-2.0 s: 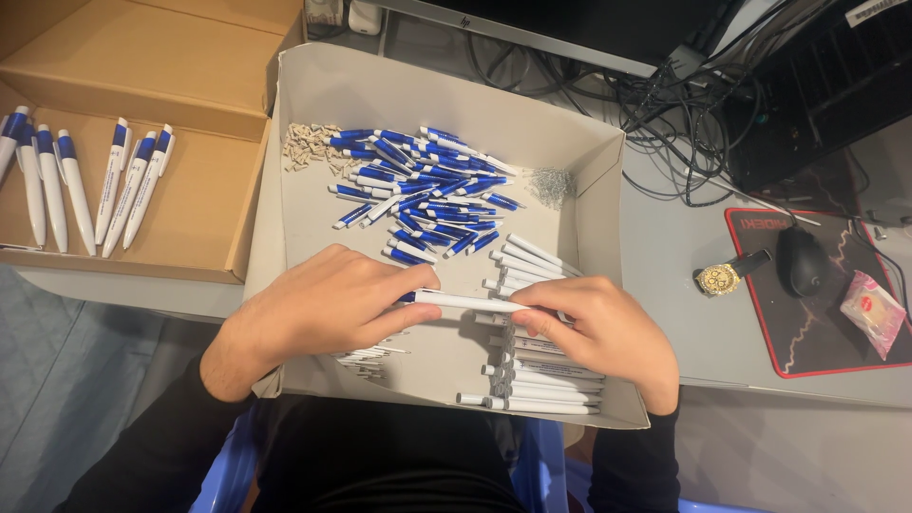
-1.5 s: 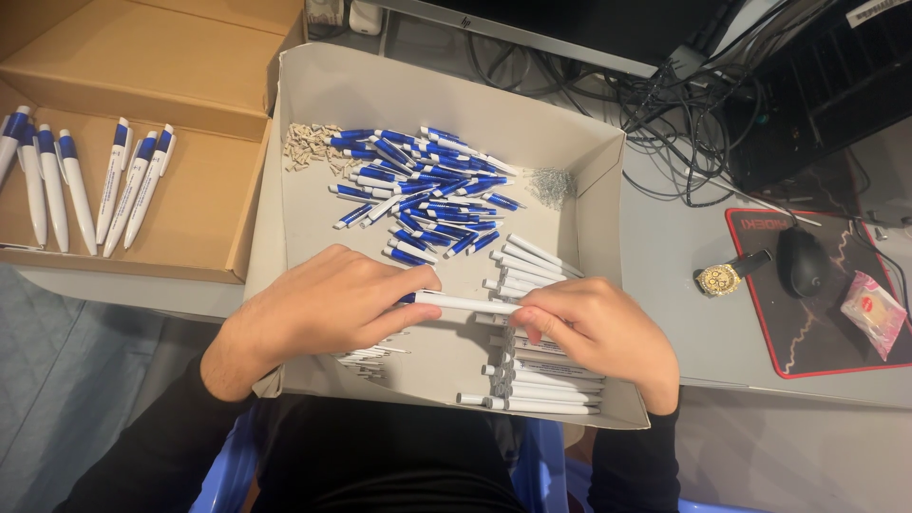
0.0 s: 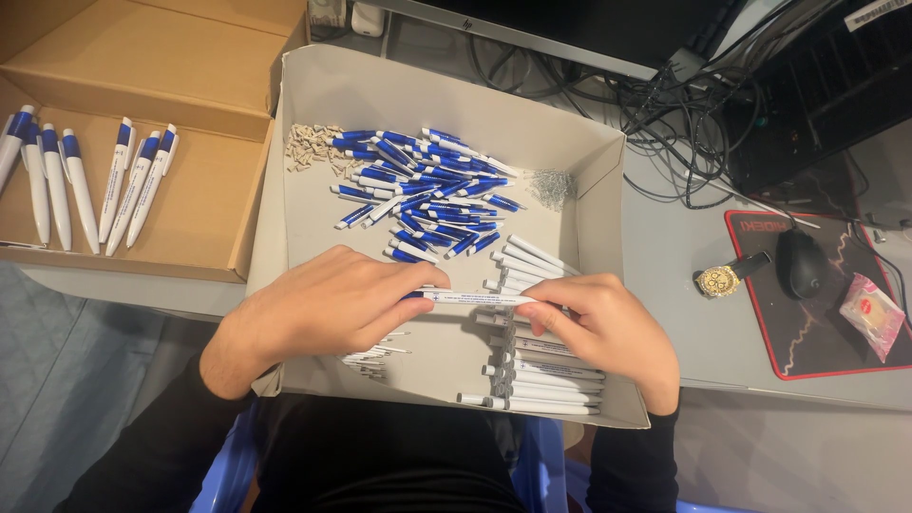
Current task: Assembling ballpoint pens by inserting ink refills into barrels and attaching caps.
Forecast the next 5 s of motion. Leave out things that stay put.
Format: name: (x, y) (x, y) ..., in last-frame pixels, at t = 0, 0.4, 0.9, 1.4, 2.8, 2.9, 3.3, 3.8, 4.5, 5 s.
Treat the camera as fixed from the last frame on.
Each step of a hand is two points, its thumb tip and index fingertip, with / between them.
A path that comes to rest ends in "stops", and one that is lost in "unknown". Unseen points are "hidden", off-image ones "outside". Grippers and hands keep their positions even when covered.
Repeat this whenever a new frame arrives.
white ballpoint pen with blue cap: (465, 298) (459, 300) (462, 303) (468, 297) (465, 286) (460, 288) (375, 222) (135, 96) (82, 137) (84, 170)
left hand: (425, 299)/(439, 289) (425, 311)/(444, 286) (422, 311)/(449, 281) (423, 294)/(455, 272) (431, 283)/(450, 261) (428, 289)/(448, 267) (346, 236)/(332, 203) (96, 35)/(96, 14) (104, 96)/(85, 54) (122, 133)/(104, 103)
right hand: (527, 303)/(513, 316) (528, 302)/(531, 336) (527, 299)/(542, 345) (524, 318)/(512, 314) (518, 306)/(540, 348) (516, 311)/(537, 350) (521, 321)/(544, 342) (517, 325)/(580, 337) (536, 311)/(516, 318) (535, 322)/(520, 332)

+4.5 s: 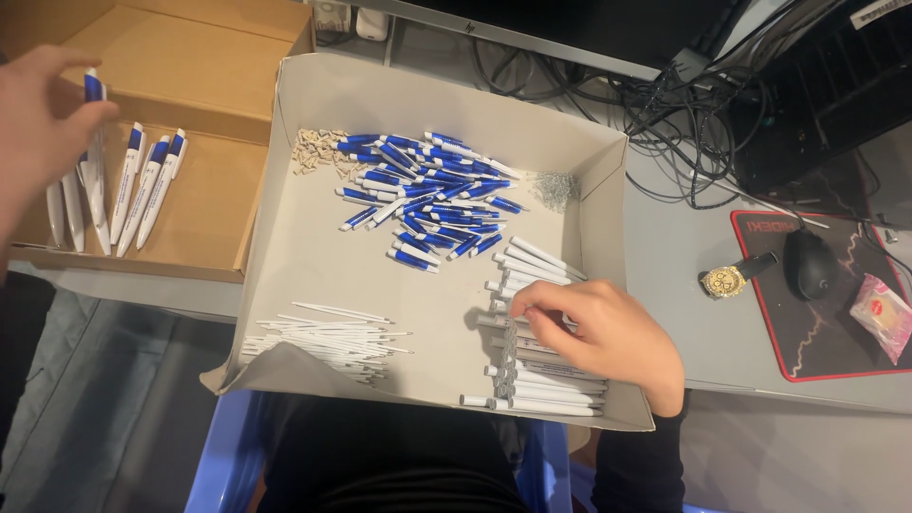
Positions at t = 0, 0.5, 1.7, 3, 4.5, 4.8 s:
white ballpoint pen with blue cap: (94, 143) (96, 174) (112, 183) stops
left hand: (115, 103)/(96, 62) (132, 138)/(115, 109) (336, 273)/(357, 276) (322, 303)/(319, 325) (329, 305)/(318, 322) (333, 305)/(322, 318)
right hand: (535, 312)/(515, 318) (534, 323)/(520, 332) (542, 308)/(534, 321) (548, 205)/(552, 200) (539, 200)/(549, 203) (560, 194)/(568, 194)

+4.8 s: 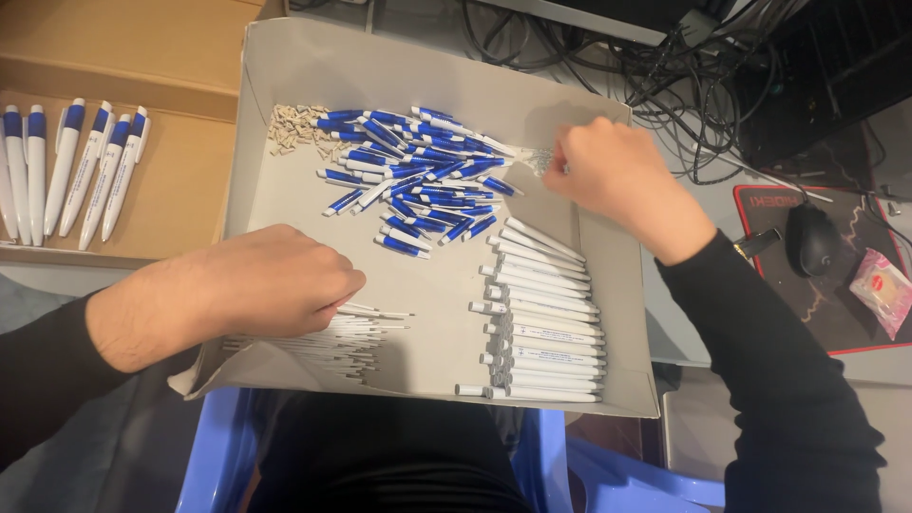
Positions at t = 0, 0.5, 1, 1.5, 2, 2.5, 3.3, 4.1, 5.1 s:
thin white ink refill: (359, 311) (360, 310) (415, 259) (442, 257) (444, 262) (454, 261) (428, 231) (417, 221) hidden
small metal spring: (549, 168) (579, 160) (554, 205) (519, 254) (505, 260) (496, 260) (478, 243) (469, 231) hidden
white pen barrel: (546, 239) (546, 239) (546, 239) hidden hidden hidden (548, 239) (542, 232) (453, 243)
left hand: (322, 293)/(311, 307) (325, 296)/(313, 309) (375, 261)/(360, 265) (389, 259)/(380, 253) (392, 262)/(385, 254) (409, 254)/(389, 278) (396, 225)/(395, 237) (387, 216)/(385, 229) (396, 217)/(423, 181)
right hand: (562, 170)/(570, 169) (583, 160)/(586, 159) (565, 204)/(584, 231) (532, 266)/(521, 259) (516, 273)/(510, 261) (510, 267)/(508, 266) (546, 212)/(540, 227) (537, 233)/(539, 223) (493, 279)/(487, 268)

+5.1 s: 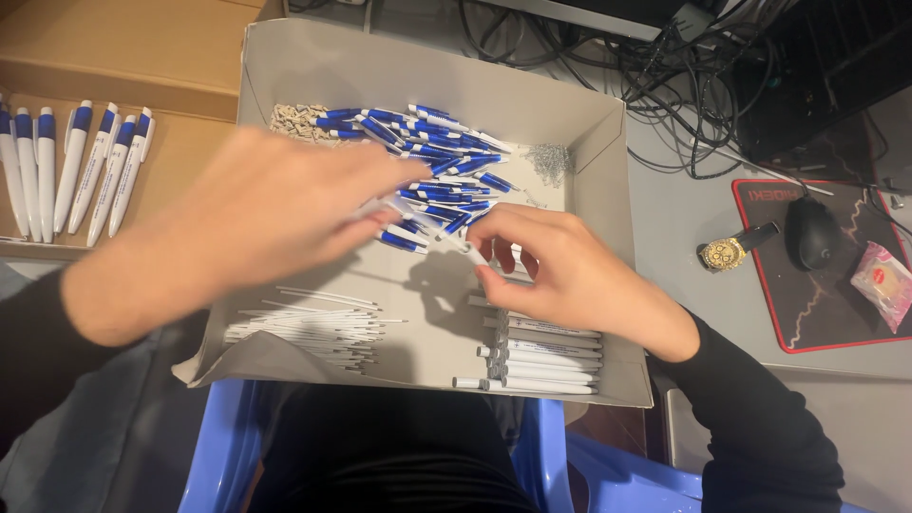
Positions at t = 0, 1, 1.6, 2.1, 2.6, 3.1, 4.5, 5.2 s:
white pen barrel: (442, 235) (455, 304) (453, 303) (466, 287) (483, 286) stops
small beige plastic click piece: hidden hidden hidden (427, 173) (483, 257) (482, 267) (473, 268) (474, 262)
left hand: (387, 210)/(413, 175) (303, 133)/(316, 153) (307, 135)/(305, 149) (409, 176)/(398, 176) (439, 240)/(476, 250) (427, 235)/(472, 257) (398, 238)/(463, 254) (435, 252)/(440, 234)
right hand: (482, 270)/(476, 259) (462, 316)/(456, 301) (460, 313)/(454, 297) (475, 289)/(468, 285) (478, 289)/(476, 269) (478, 291)/(482, 276) (476, 293)/(481, 279) (475, 288)/(477, 270)

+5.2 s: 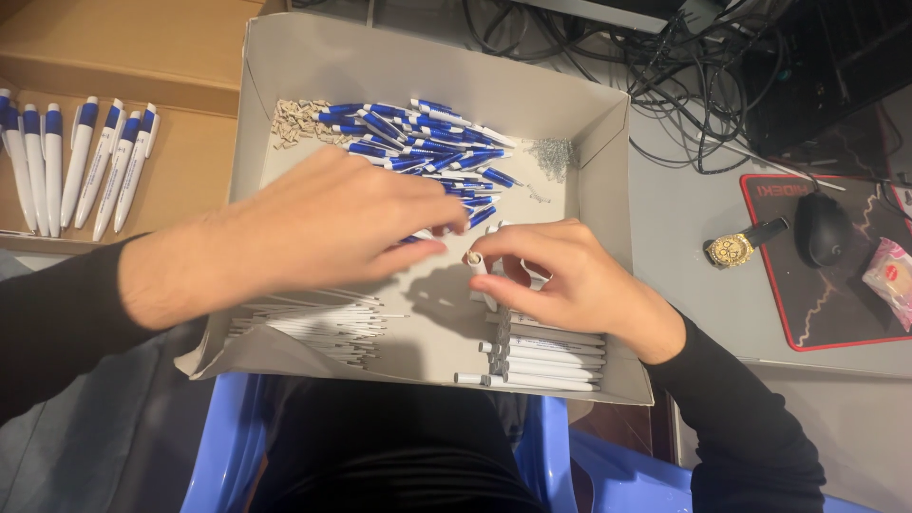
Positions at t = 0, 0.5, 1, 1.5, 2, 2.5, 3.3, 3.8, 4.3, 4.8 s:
white pen barrel: (483, 281) (486, 283) (511, 269) (514, 265) (519, 262) (517, 261) (517, 267) (466, 261) (472, 282) (472, 283)
small beige plastic click piece: (475, 258) (469, 256) (466, 246) (459, 245) (459, 244) (456, 253) hidden hidden hidden hidden
blue pen cap with white clip: hidden (407, 245) (404, 256) (406, 259) (421, 230) (423, 251) (444, 266) (390, 256) (398, 273) (398, 275)
left hand: (435, 248)/(440, 230) (379, 247)/(394, 231) (388, 248)/(398, 236) (388, 261)/(399, 244) (406, 241)/(411, 221) (411, 260)/(413, 236) (451, 280)/(470, 261) (391, 261)/(394, 270) (397, 276)/(388, 290) (404, 278)/(404, 289)
right hand: (475, 284)/(477, 266) (482, 271)/(465, 260) (489, 253)/(459, 249) (487, 254)/(454, 245) (485, 249)/(460, 242) (480, 263)/(468, 250) (475, 282)/(481, 250) (521, 277)/(503, 262) (523, 293)/(520, 290) (515, 295)/(510, 292)

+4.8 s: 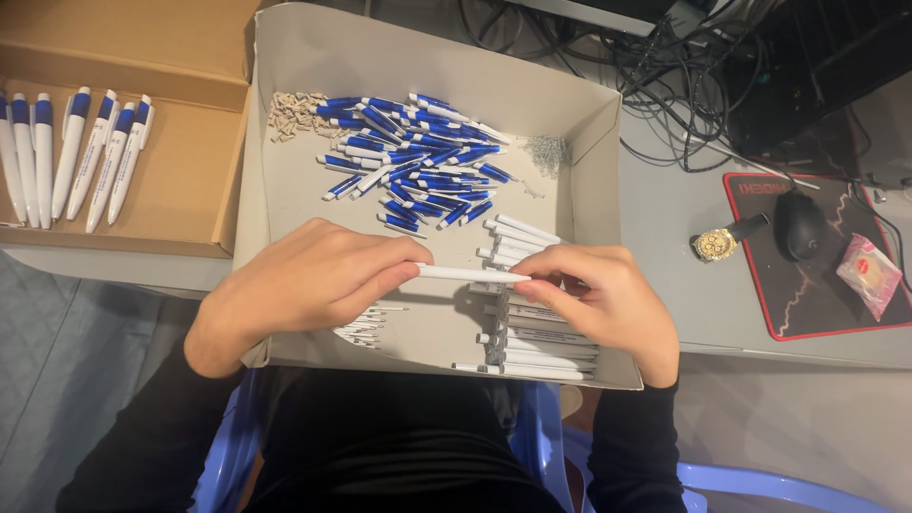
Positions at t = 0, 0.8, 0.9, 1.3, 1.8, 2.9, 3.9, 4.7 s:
left hand: (411, 270)/(409, 282) (418, 282)/(411, 281) (419, 279)/(406, 284) (416, 272)/(399, 287) (416, 271)/(402, 289) (419, 276)/(391, 292) (420, 284)/(395, 291) (421, 303)/(407, 291)
right hand: (520, 286)/(514, 283) (529, 275)/(523, 294) (529, 274)/(524, 295) (517, 291)/(516, 276) (519, 288)/(514, 288) (514, 297)/(512, 284) (520, 286)/(524, 310) (512, 296)/(515, 311)

